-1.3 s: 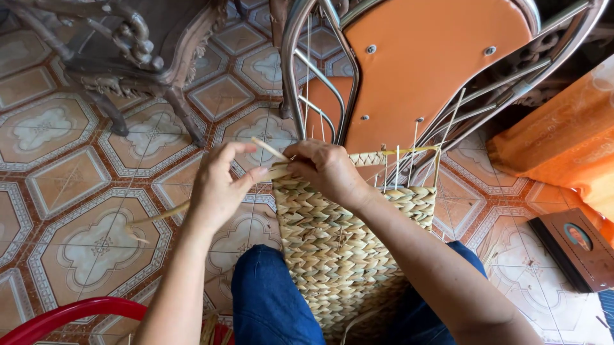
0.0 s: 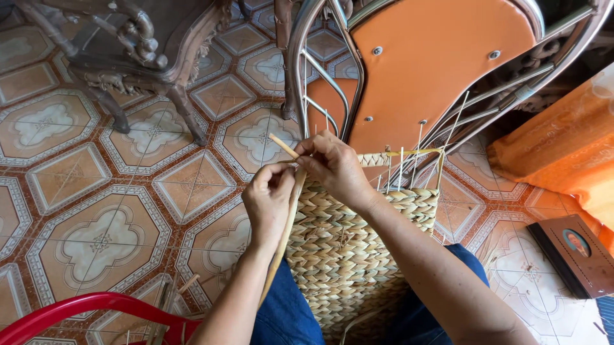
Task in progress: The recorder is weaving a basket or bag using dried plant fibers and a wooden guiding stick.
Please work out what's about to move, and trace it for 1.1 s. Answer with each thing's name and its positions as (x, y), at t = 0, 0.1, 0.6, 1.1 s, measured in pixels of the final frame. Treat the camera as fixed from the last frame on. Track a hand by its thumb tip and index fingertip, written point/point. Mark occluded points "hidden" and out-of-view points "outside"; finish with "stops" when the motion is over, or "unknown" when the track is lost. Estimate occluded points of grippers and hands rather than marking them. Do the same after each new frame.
long dried fiber strand: (285, 238) (288, 244) (285, 249) (277, 254)
left hand: (291, 171)/(291, 170) (292, 174)/(288, 171) (276, 170)/(269, 163) (304, 200)/(277, 156)

